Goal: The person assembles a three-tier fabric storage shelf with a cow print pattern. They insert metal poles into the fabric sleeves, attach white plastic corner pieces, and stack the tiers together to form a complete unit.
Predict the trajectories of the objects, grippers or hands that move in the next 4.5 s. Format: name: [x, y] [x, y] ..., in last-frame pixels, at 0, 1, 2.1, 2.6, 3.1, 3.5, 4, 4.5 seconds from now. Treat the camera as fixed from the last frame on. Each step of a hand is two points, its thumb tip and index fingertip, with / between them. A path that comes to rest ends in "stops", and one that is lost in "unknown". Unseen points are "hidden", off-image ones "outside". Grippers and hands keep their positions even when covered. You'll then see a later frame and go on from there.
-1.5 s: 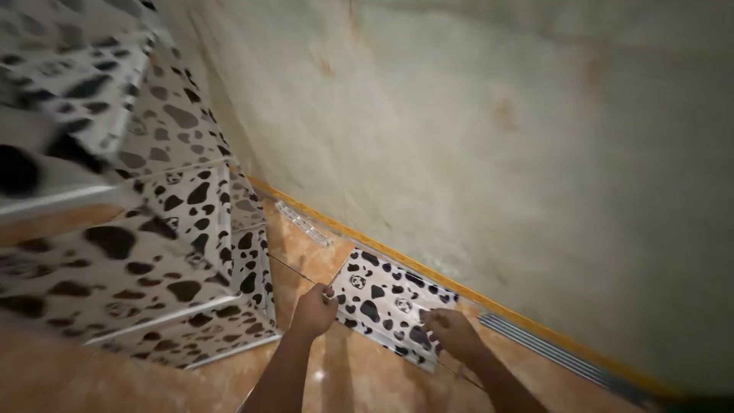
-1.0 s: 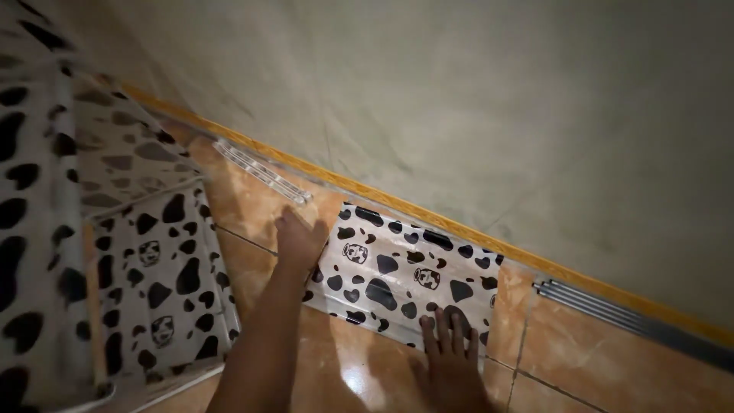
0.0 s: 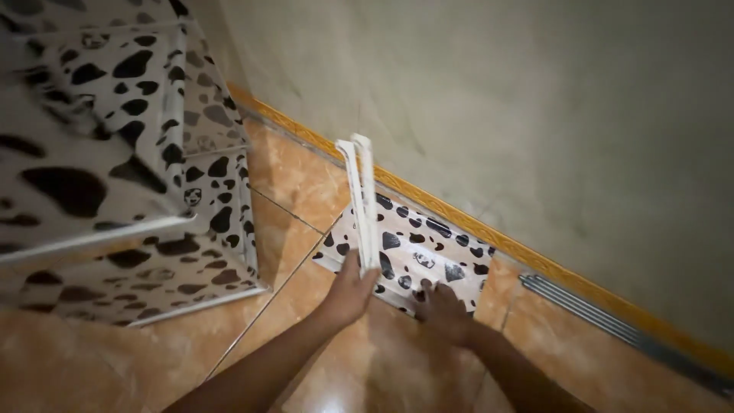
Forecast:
white plastic connector bar: [357, 206] [441, 295] [426, 295] [433, 287] [479, 268] [481, 276] stops
white plastic connector bar: [369, 203] [489, 340] [512, 369] stops
silver metal pole: hidden hidden [614, 319] [600, 322] [676, 364] [717, 385] [658, 339] [624, 334]
left hand: [376, 270]/[369, 254] [430, 339]/[430, 333] [411, 319]/[425, 325] [421, 306]/[416, 300] [446, 292]/[457, 278] [455, 311]/[454, 286] [460, 315]/[453, 275] [482, 290]/[482, 247]
right hand: [408, 311]/[426, 287] [503, 373]/[505, 343] [575, 319]/[582, 310] [571, 317]/[570, 303] [618, 314]/[611, 296] [640, 327]/[628, 305] [602, 300]/[593, 288] [588, 318]/[574, 304]

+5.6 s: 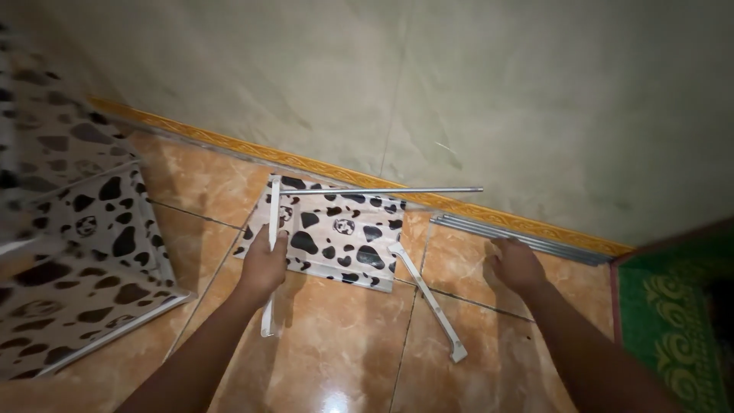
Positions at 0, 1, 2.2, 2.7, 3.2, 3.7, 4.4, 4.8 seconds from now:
cow print fabric sheet: [323, 233] [323, 233] [323, 233] [323, 233] [321, 251] [329, 239] [385, 253] [401, 294]
white plastic connector bar: [272, 255] [296, 257] [264, 251] [208, 309] [198, 363] [206, 377] [219, 392] [222, 391]
silver metal pole: [381, 190] [406, 174] [415, 162] [312, 208] [304, 256] [299, 268] [275, 287] [282, 290]
silver metal pole: [516, 241] [473, 280] [415, 327] [315, 344] [316, 392] [335, 390] [334, 379] [329, 402]
left hand: [286, 233]/[287, 230] [303, 232]/[315, 228] [275, 221]/[287, 227] [215, 273]/[221, 272] [206, 330]/[213, 335] [211, 348]/[218, 358] [219, 363]/[214, 380] [238, 357]/[223, 362]
right hand: [494, 255]/[492, 238] [421, 269]/[418, 256] [339, 335]/[340, 339] [363, 305]/[372, 306] [374, 309]/[375, 301] [392, 268]/[392, 261] [459, 236]/[466, 228] [470, 284]/[495, 265]

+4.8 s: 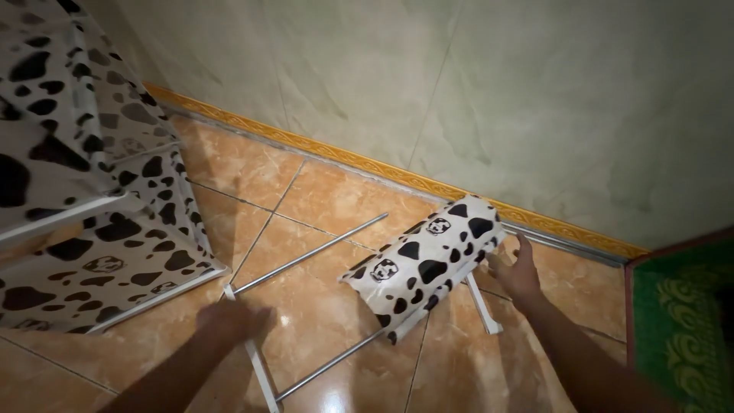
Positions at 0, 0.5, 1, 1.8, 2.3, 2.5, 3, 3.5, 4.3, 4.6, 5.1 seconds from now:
cow print fabric sheet: [422, 264] [419, 282] [440, 267] [506, 201] [477, 180] [473, 192] [462, 192] [463, 194] [462, 192] [440, 189] [433, 186]
white plastic connector bar: [253, 350] [253, 350] [278, 381] [283, 394] [271, 401] [277, 400] [278, 401] [284, 402] [284, 405] [289, 400] [296, 403]
silver metal pole: [311, 254] [316, 263] [323, 258] [296, 261] [274, 265] [272, 266] [271, 265] [270, 266] [267, 267] [269, 270] [272, 276]
silver metal pole: [350, 353] [350, 353] [386, 357] [422, 352] [407, 349] [402, 347] [399, 350] [399, 343] [398, 342] [404, 327] [411, 323]
left hand: [270, 310]/[255, 315] [352, 253]/[350, 235] [344, 244]/[342, 244] [341, 189]/[324, 223] [314, 187]/[298, 225] [309, 184]/[296, 223] [308, 183]/[294, 221] [307, 181]/[294, 218] [303, 180]/[290, 219] [299, 180]/[289, 220] [300, 186]/[292, 223]
right hand: [490, 256]/[515, 240] [415, 322]/[421, 342] [451, 292]/[450, 288] [548, 180]/[540, 174] [542, 140]/[531, 136] [531, 162]/[517, 156] [537, 157]/[520, 153] [532, 166]/[515, 162] [514, 164]/[505, 160] [470, 198]/[457, 196] [462, 223]/[461, 206]

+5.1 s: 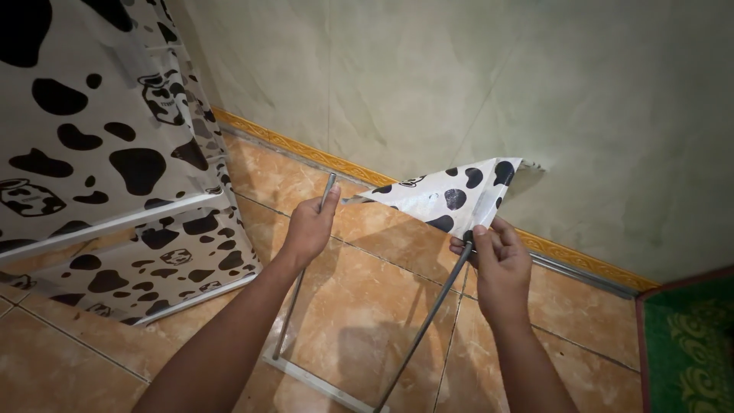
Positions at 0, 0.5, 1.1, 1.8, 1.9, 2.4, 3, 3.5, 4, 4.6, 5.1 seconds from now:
cow print fabric sheet: [453, 197] [430, 223] [440, 240] [438, 250] [449, 256] [559, 300] [517, 340] [509, 338] stops
white plastic connector bar: [321, 385] [270, 397] [270, 386] [269, 374] [267, 369] [285, 392] hidden hidden hidden hidden hidden
silver metal pole: [303, 270] [295, 289] [310, 305] [322, 293] [325, 293] [371, 321] [368, 337] [364, 338] [426, 314] [416, 304] [418, 307]
silver metal pole: [432, 314] [416, 330] [427, 342] [427, 362] [430, 370] outside outside outside outside outside outside
left hand: [335, 190]/[324, 223] [327, 198]/[342, 226] [354, 225]/[367, 264] [376, 265]/[367, 267] [379, 270]/[371, 272] [435, 307]/[437, 302] [439, 324]/[438, 327] [434, 329]/[434, 333] [424, 312]/[428, 317] [416, 306]/[422, 308] [416, 308]/[422, 312]
right hand: [480, 229]/[478, 216] [455, 252]/[451, 249] [462, 279]/[455, 278] [478, 310]/[469, 306] [482, 323]/[473, 320] outside outside [463, 360]/[479, 335] [442, 317]/[441, 309] [457, 306]/[455, 308] [458, 305]/[458, 307]

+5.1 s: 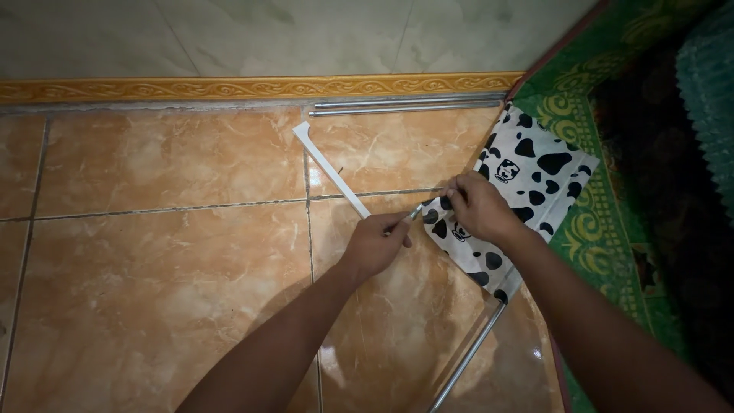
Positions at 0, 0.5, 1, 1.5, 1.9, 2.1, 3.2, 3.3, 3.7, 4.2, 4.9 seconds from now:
cow print fabric sheet: [516, 197] [515, 199] [497, 204] [496, 206] [486, 210] [476, 222] outside outside outside outside outside
white plastic connector bar: hidden hidden hidden hidden hidden hidden [343, 132] [369, 129] [431, 94] [462, 114] [474, 102]
silver metal pole: [406, 219] [354, 298] [353, 300] [352, 301] [344, 320] [338, 318] [222, 24] [265, 19] outside outside outside
silver metal pole: [468, 357] [476, 361] [464, 365] [472, 366] [473, 365] [472, 364] [431, 18] [461, 6] outside outside outside
left hand: [407, 222]/[412, 221] [416, 220]/[418, 207] [417, 211]/[413, 221] [411, 218]/[406, 231] [392, 247]/[385, 258] [378, 260]/[364, 269] [215, 8]/[201, 4] outside [359, 34]/[344, 33] outside outside
right hand: [449, 193]/[447, 195] [449, 203]/[448, 180] [505, 283]/[505, 304] [506, 287]/[506, 306] [495, 310]/[490, 321] [486, 320]/[490, 338] outside outside [504, 25]/[514, 37] outside outside

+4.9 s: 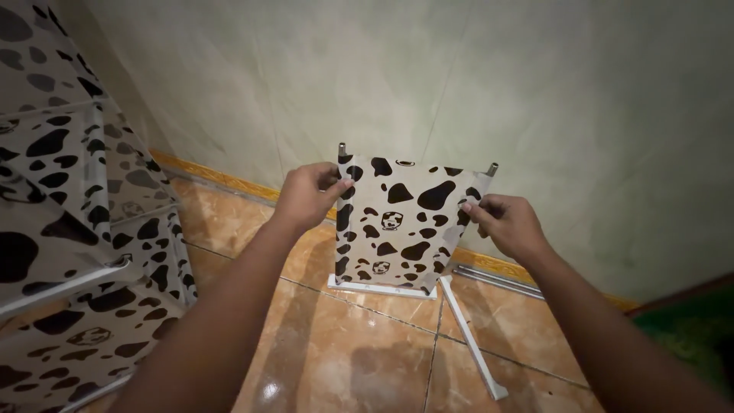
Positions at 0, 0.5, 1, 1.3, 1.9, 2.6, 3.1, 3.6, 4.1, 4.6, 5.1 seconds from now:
cow print fabric sheet: [399, 220] [390, 226] [366, 232] [367, 237] [334, 226] [346, 322] [339, 327] [354, 342] [361, 342] [366, 346] [369, 346]
white plastic connector bar: [382, 289] [373, 289] [361, 286] [360, 286] [335, 276] [300, 259] [290, 262] [305, 267] [313, 272] stops
white plastic connector bar: [471, 337] [471, 337] [471, 337] [445, 313] [430, 320] stops
silver metal pole: [341, 220] [329, 217] [304, 226] [304, 233] [275, 240] [300, 347] [297, 355] [321, 366] stops
silver metal pole: [459, 235] [450, 238] [431, 244] [428, 247] [392, 213] [383, 297] [378, 303] [375, 287] [388, 292] [421, 306] [420, 302]
silver metal pole: hidden hidden hidden hidden [495, 285] [489, 300] [474, 309] [410, 317] [421, 320] [416, 320] [412, 317]
left hand: [350, 182]/[342, 174] [340, 191]/[331, 195] [311, 198]/[305, 186] [308, 184]/[308, 167] [276, 194]/[273, 185] [328, 409]/[350, 376] outside/[358, 398] [319, 274]/[311, 251] [325, 266]/[323, 260] [324, 267]/[324, 267] [323, 265]/[321, 267]
right hand: [463, 208]/[475, 222] [454, 217]/[460, 227] [438, 308]/[452, 299] [431, 326]/[440, 322] [448, 303]/[456, 291] [453, 291]/[453, 279] [440, 292]/[442, 287] [385, 301]/[377, 288] [390, 303]/[381, 288] [385, 304]/[371, 286] [380, 303]/[366, 286]

